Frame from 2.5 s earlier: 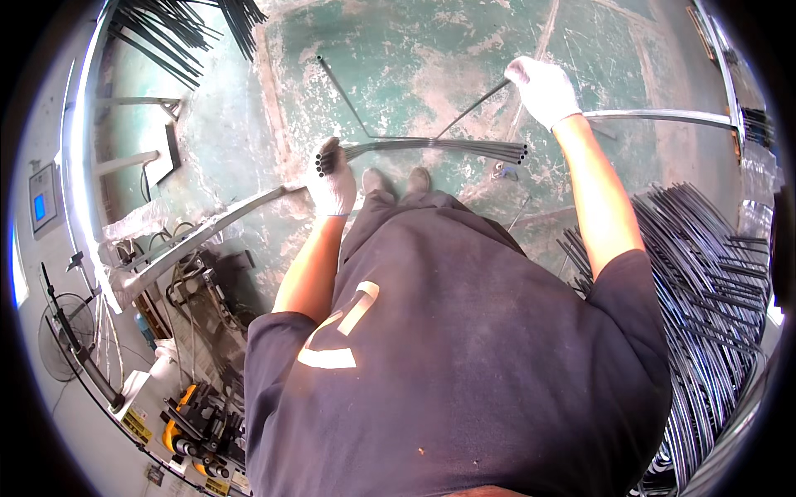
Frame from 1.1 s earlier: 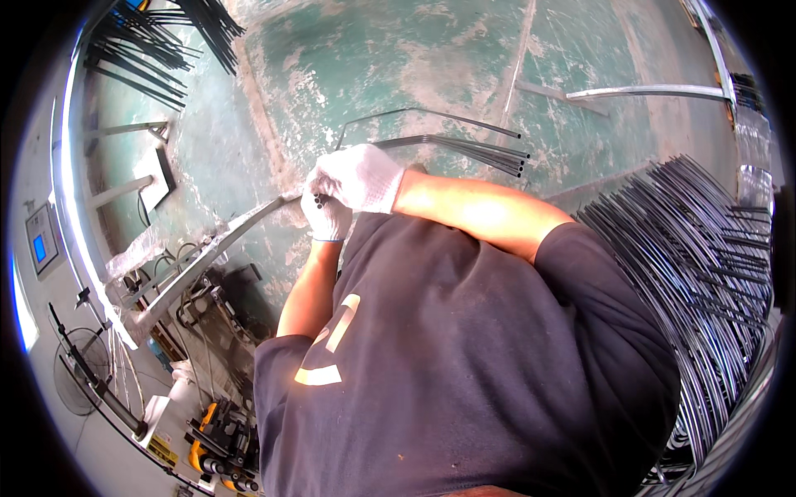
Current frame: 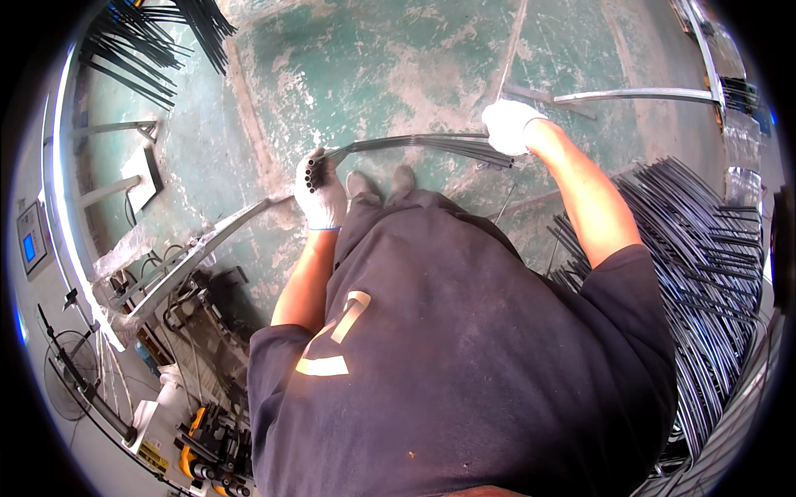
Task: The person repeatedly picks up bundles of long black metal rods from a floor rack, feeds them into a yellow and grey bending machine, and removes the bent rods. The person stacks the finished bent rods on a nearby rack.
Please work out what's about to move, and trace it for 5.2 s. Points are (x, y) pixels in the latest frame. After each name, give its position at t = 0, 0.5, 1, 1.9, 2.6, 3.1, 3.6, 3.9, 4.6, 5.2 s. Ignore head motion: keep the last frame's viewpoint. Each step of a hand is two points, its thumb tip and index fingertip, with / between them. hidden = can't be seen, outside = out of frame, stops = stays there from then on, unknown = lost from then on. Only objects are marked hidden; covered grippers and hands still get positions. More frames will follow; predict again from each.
bundle of U-shaped black metal rods: (404, 142) (402, 142) (403, 141) (400, 143) (395, 150) (243, 107) (192, 36) hidden hidden hidden
left hand: (328, 160)/(322, 151) (323, 153)/(320, 149) (324, 151)/(320, 146) (319, 149)/(315, 146) (317, 153)/(296, 159) (327, 82)/(325, 83) unknown
right hand: (503, 134)/(501, 133) (509, 151)/(506, 145) (501, 144)/(507, 149) (475, 144)/(478, 135) (394, 92)/(402, 88) (219, 173)/(179, 65) outside unknown

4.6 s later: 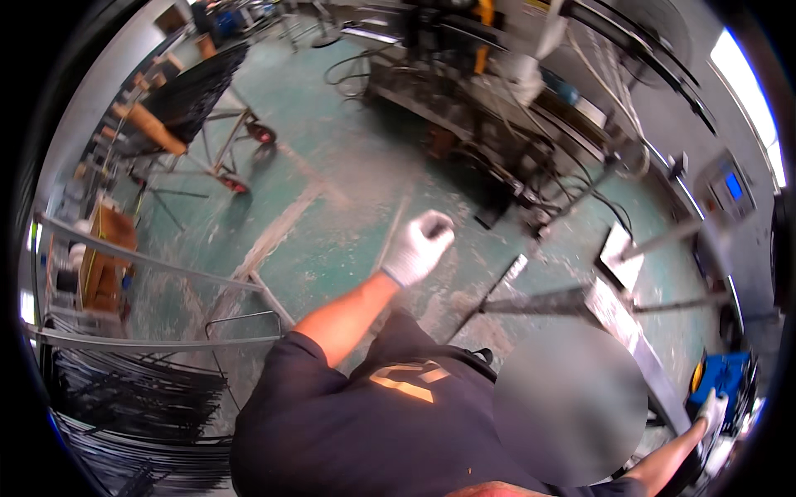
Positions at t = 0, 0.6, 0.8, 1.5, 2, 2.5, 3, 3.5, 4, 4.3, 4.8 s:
bundle of long black metal rods: hidden hidden hidden hidden hidden (189, 70) (202, 61) (233, 60) (312, 22) (358, 11) (395, 13)
left hand: (451, 234)/(449, 230) (303, 164)/(303, 161) (269, 123)/(268, 120) (202, 98)/(200, 97) (202, 93)/(200, 93) (199, 93)/(200, 93) (199, 68)/(209, 67) (216, 62)/(219, 62) (250, 8)/(252, 7) outside (333, 0)/(338, 2)
right hand: (714, 391)/(722, 395) (446, 278)/(456, 279) (425, 178)/(434, 178) (223, 61)/(230, 47) (224, 64)/(231, 58) (214, 63)/(227, 57) (245, 54)/(253, 48) (321, 56)/(321, 51) (437, 60)/(450, 58) (433, 36)/(435, 34) (443, 17)/(447, 19)

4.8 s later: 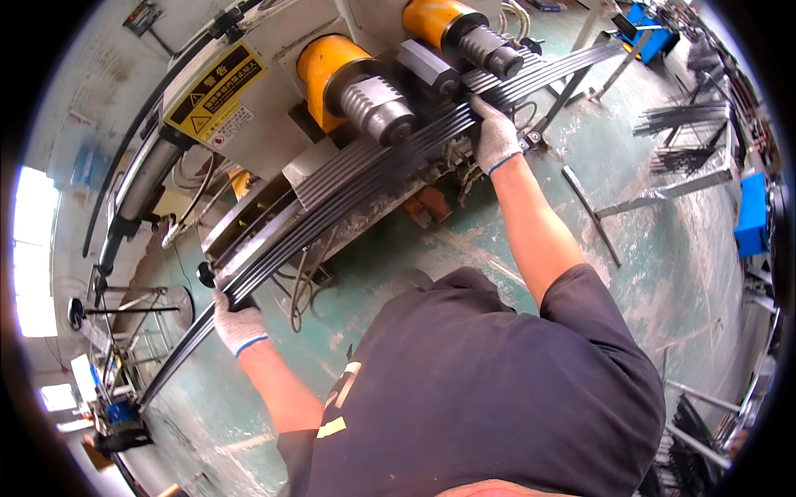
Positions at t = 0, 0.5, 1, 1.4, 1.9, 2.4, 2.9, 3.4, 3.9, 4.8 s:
bundle of long black metal rods: (379, 168) (382, 162) (381, 164) (379, 171) (369, 170) (374, 162) (327, 193) (337, 190) (365, 168) (426, 200)
left hand: (212, 291)/(221, 281) (256, 229)/(266, 217) (225, 260)/(231, 247) (243, 240)/(253, 226) (223, 262)/(229, 250) (248, 236)/(264, 217) (169, 352)/(172, 337) (164, 351)/(167, 344) (157, 359)/(162, 349) (332, 299)/(328, 294)
right hand: (475, 97)/(468, 93) (455, 87)/(447, 89) (447, 84)/(445, 95) (462, 84)/(450, 104) (510, 150)/(499, 145) (473, 178)/(472, 173) (479, 248)/(475, 257) (458, 252)/(455, 258) (443, 260)/(445, 270) (468, 211)/(474, 214)

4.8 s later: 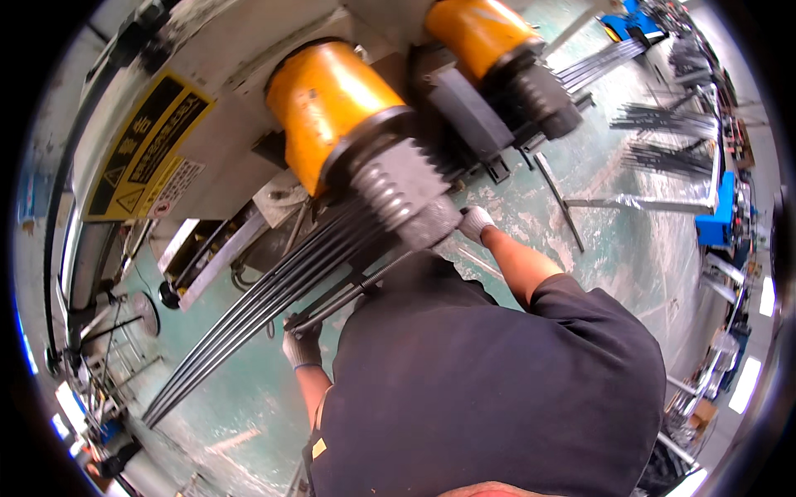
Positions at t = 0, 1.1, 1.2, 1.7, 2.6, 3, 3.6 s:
bundle of long black metal rods: (404, 205) (370, 122) (414, 107) (407, 112) (410, 113) (408, 125) (415, 143)
left hand: (314, 323)/(309, 317) (172, 332)/(171, 307) (170, 319)/(165, 301) (96, 224)/(96, 182) unknown
right hand: (451, 220)/(456, 220) (499, 121)/(483, 117) (492, 110)/(478, 106) (450, 95)/(450, 89) (469, 105)/(470, 84) (475, 109)/(475, 88) (490, 108)/(485, 89)

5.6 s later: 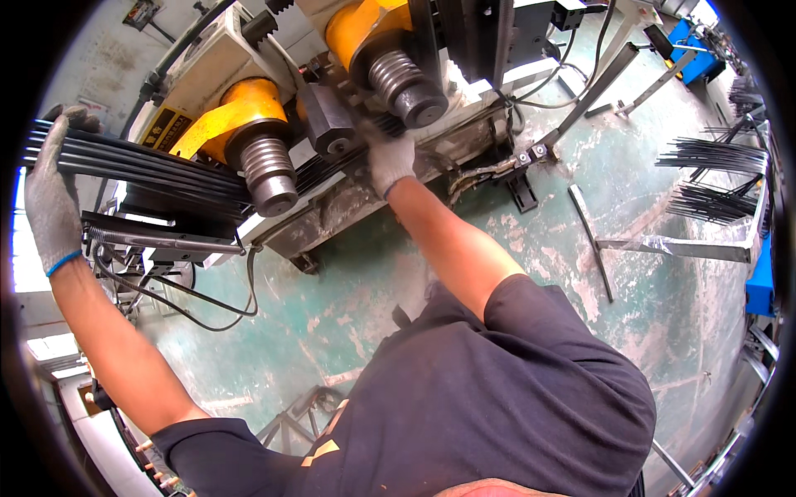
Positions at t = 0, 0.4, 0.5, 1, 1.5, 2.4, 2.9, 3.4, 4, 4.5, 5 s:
bundle of long black metal rods: (330, 163) (487, 226) (567, 268) (754, 289) (744, 232) hidden hidden hidden hidden hidden hidden
bundle of long black metal rods: hidden hidden hidden hidden hidden hidden hidden outside outside (356, 489) (336, 392)
left hand: (63, 126)/(80, 111) (71, 331)/(80, 293) (112, 344)/(123, 307) (560, 296)/(566, 292) (600, 286)/(594, 277) (421, 483)/(417, 479) outside outside outside outside (261, 442)/(255, 430)
right hand: (367, 124)/(371, 119) (474, 194)/(475, 184) (571, 215)/(563, 214) (754, 260)/(754, 263) (748, 211)/(746, 213) (308, 473)/(281, 461) (267, 485)/(251, 470) (264, 493)/(253, 478) outside/(331, 495) (570, 339)/(579, 335) (475, 274)/(456, 262)

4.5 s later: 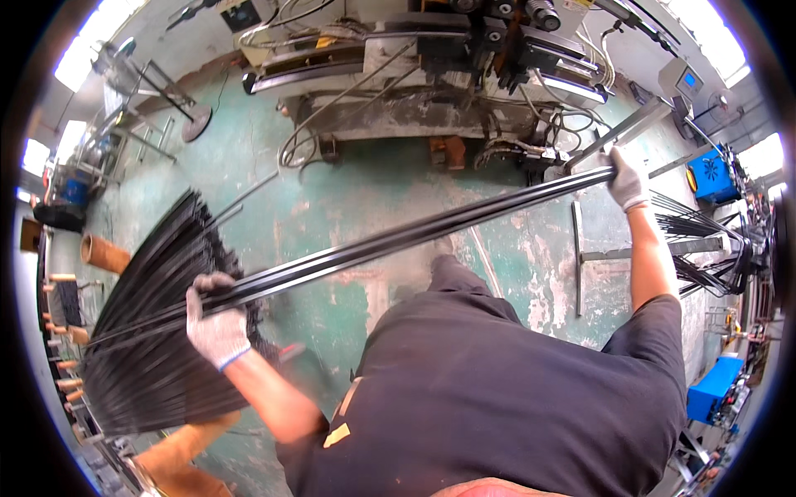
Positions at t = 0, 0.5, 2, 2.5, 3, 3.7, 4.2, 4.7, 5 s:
bundle of long black metal rods: (361, 251) (440, 98) (449, 34) (447, 42) (435, 58) (437, 56) (407, 30) (410, 47) (427, 59)
left hand: (186, 290)/(192, 285) (346, 74)/(345, 69) (335, 25)/(346, 28) (324, 30)/(333, 31) (298, 37)/(307, 32) (295, 36)/(307, 33) (299, 34)/(311, 33) (172, 93)/(183, 89) (171, 90)/(183, 90)
right hand: (608, 160)/(614, 162) (546, 111)/(533, 103) (521, 34)/(515, 35) (515, 41)/(511, 48) (525, 78)/(524, 76) (509, 92)/(502, 98) (487, 103)/(483, 109) (474, 141)/(468, 147) (486, 177)/(488, 181)

